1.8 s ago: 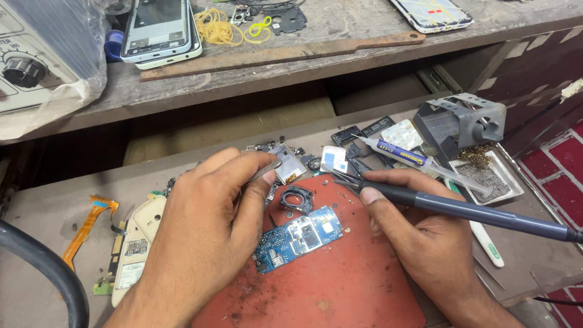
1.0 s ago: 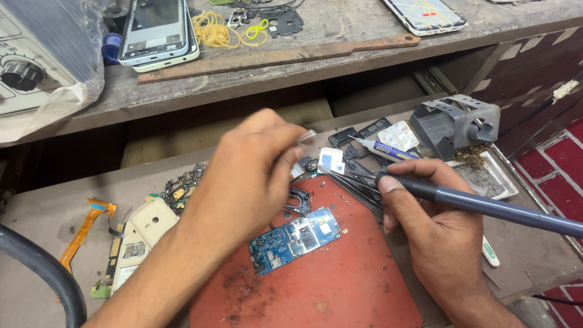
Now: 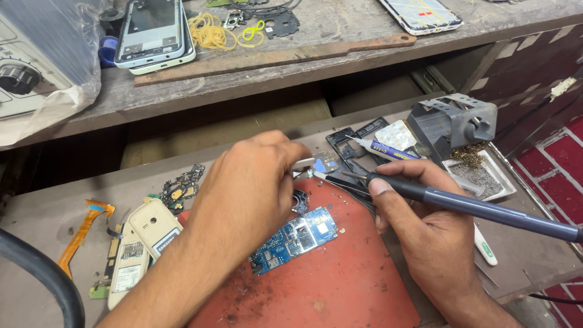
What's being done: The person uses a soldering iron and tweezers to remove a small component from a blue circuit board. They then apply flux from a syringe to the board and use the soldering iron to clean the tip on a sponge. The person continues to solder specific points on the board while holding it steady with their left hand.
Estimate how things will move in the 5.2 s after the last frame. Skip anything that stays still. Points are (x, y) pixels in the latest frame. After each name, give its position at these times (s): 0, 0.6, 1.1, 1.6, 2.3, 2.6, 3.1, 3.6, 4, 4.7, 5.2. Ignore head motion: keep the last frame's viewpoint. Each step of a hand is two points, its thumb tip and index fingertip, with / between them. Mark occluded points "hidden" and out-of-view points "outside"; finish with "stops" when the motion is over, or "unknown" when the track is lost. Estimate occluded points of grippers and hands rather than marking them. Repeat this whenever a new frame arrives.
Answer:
blue-grey soldering iron: (466, 206) (435, 219) (426, 202) (437, 208) (436, 229) stops
flat steel tweezers: (297, 165) (304, 204) (297, 211) (283, 211) (296, 230) (304, 282) (279, 241) (279, 237) (283, 235) (290, 224) (293, 225)
small round phone speaker: hidden (325, 197) (316, 200) (301, 213) (304, 221) (306, 224) (308, 228) (307, 226) (312, 226) (316, 222) (317, 220)
left hand: (282, 171)/(303, 158) (307, 210)/(320, 190) (301, 215)/(314, 193) (284, 216)/(297, 198) (297, 242)/(301, 224) (296, 279)/(314, 252) (300, 239)/(302, 220) (296, 237)/(300, 214) (300, 233)/(309, 213) (301, 232)/(314, 209) (302, 229)/(321, 206)
right hand: (377, 187)/(378, 173) (352, 199)/(349, 168) (342, 196)/(336, 168) (369, 182)/(350, 161) (364, 219)/(354, 197) stops

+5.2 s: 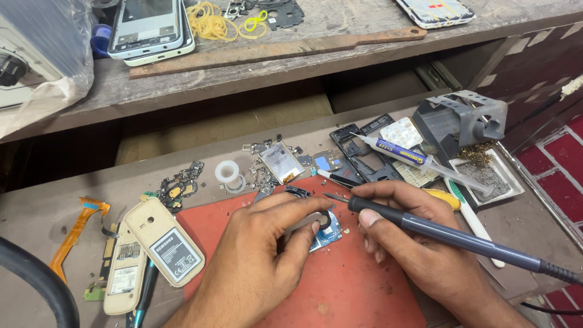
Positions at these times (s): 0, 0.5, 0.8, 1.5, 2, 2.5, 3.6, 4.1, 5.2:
blue-grey soldering iron: (442, 232) (443, 232) (444, 231) (444, 231) (445, 231) (445, 232) (450, 232) (468, 244) (456, 271)
flat steel tweezers: (298, 224) (312, 228) (315, 225) (312, 211) (307, 206) (305, 207) (301, 209) stops
left hand: (307, 229)/(326, 205) (314, 236)/(327, 212) (321, 237)/(324, 223) (312, 221)/(314, 215) (296, 220)/(305, 217) (297, 219)/(307, 214) (306, 218)/(298, 217) (307, 219)/(299, 219) (303, 220)/(304, 215)
right hand: (368, 220)/(356, 199) (369, 218)/(361, 197) (370, 218)/(361, 196) (370, 215)/(360, 193) (368, 213)/(359, 192) (372, 217)/(363, 198) (371, 213)/(362, 197) (381, 231)/(381, 210) (363, 263)/(362, 242)

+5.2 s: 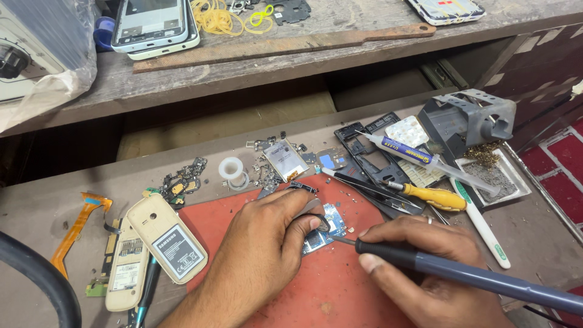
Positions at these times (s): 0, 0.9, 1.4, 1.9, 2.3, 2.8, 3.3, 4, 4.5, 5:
blue-grey soldering iron: (465, 273) (460, 265) (459, 265) (459, 267) (459, 268) (459, 269) (459, 268) (467, 262) (492, 251) (530, 251)
small round phone speaker: (322, 224) (323, 223) (323, 223) (323, 223) (323, 223) (323, 224) (324, 224) (324, 224) (325, 221) (331, 215)
left hand: (309, 218)/(309, 214) (310, 216)/(309, 215) (310, 218)/(307, 216) (310, 218)/(306, 218) (309, 219)/(305, 219) (310, 219)/(304, 219) (312, 218)/(305, 219) (314, 219)/(307, 220) (314, 223)/(321, 208) (321, 219)/(328, 202)
right hand: (369, 263)/(368, 242) (375, 265)/(370, 241) (372, 262)/(367, 243) (371, 263)/(367, 243) (372, 266)/(367, 243) (372, 265)/(368, 244) (372, 266)/(369, 243) (377, 261)/(374, 240) (402, 245)/(395, 226) (443, 233)/(432, 206)

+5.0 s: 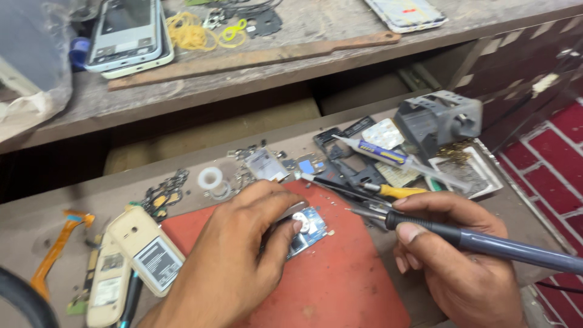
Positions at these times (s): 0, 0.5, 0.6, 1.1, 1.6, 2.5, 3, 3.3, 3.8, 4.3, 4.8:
blue-grey soldering iron: (487, 245) outside outside (557, 179) (556, 175) outside (559, 183) (558, 179) (565, 176) outside (512, 210)
flat steel tweezers: (287, 213) (415, 122) (430, 114) (437, 102) (436, 100) (436, 101) (433, 101) (434, 101) (436, 100) (437, 97) (260, 127)
left hand: (290, 227)/(298, 209) (421, 140)/(423, 120) (446, 126)/(448, 105) (440, 114)/(444, 100) (441, 113)/(442, 99) (441, 112)/(445, 98) (439, 112)/(441, 98) (440, 112)/(441, 99) (442, 114)/(444, 98) (443, 106)/(445, 95) (279, 134)/(273, 121)
right hand: (409, 232)/(399, 207) (502, 181)/(492, 167) (493, 170)/(489, 157) (475, 161)/(477, 142) (478, 151)/(481, 142) (484, 156)/(479, 148) (480, 153)/(482, 145) (476, 154)/(479, 146) (486, 148)/(486, 140) (574, 178)/(537, 173) (461, 192)/(432, 182)

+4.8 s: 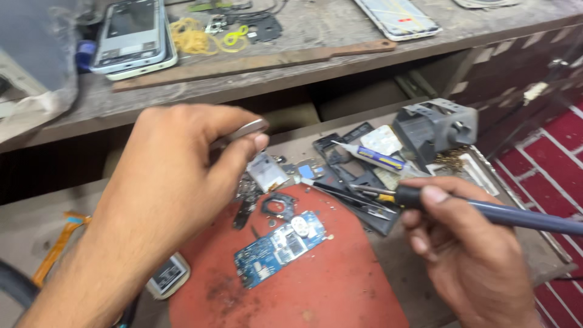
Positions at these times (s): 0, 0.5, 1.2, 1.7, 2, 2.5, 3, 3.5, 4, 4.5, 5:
blue-grey soldering iron: (487, 211) (417, 214) (388, 203) (386, 203) (385, 203) (383, 203) (385, 203) (384, 203) (395, 206) (419, 231) (416, 255)
flat steel tweezers: (239, 133) (199, 183) (209, 189) (222, 197) (223, 200) (224, 200) (164, 169) (173, 181) (180, 178) (234, 183) (274, 213)
white plastic solder wire spool: (205, 183) (205, 187) (229, 188) (249, 191) (248, 193) (249, 193) (184, 171) (190, 189) stops
left hand: (257, 139)/(252, 127) (208, 203)/(209, 167) (234, 196)/(240, 160) (254, 208)/(251, 167) (252, 208)/(249, 164) (253, 210)/(249, 164) (196, 181)/(188, 150) (197, 199)/(185, 175) (183, 189)/(200, 172) (245, 205)/(247, 188) (271, 228)/(276, 214)
right hand: (439, 195)/(412, 184) (351, 203)/(337, 193) (357, 194)/(336, 191) (354, 194)/(333, 191) (354, 194)/(332, 190) (352, 195)/(332, 191) (354, 193)/(333, 190) (352, 193)/(330, 190) (356, 197)/(336, 189) (359, 225)/(345, 210) (349, 262)/(341, 239)

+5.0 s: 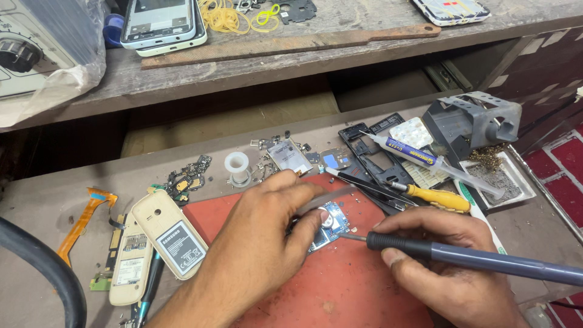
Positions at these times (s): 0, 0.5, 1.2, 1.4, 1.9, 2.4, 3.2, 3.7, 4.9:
left hand: (318, 216)/(321, 202) (328, 227)/(324, 207) stops

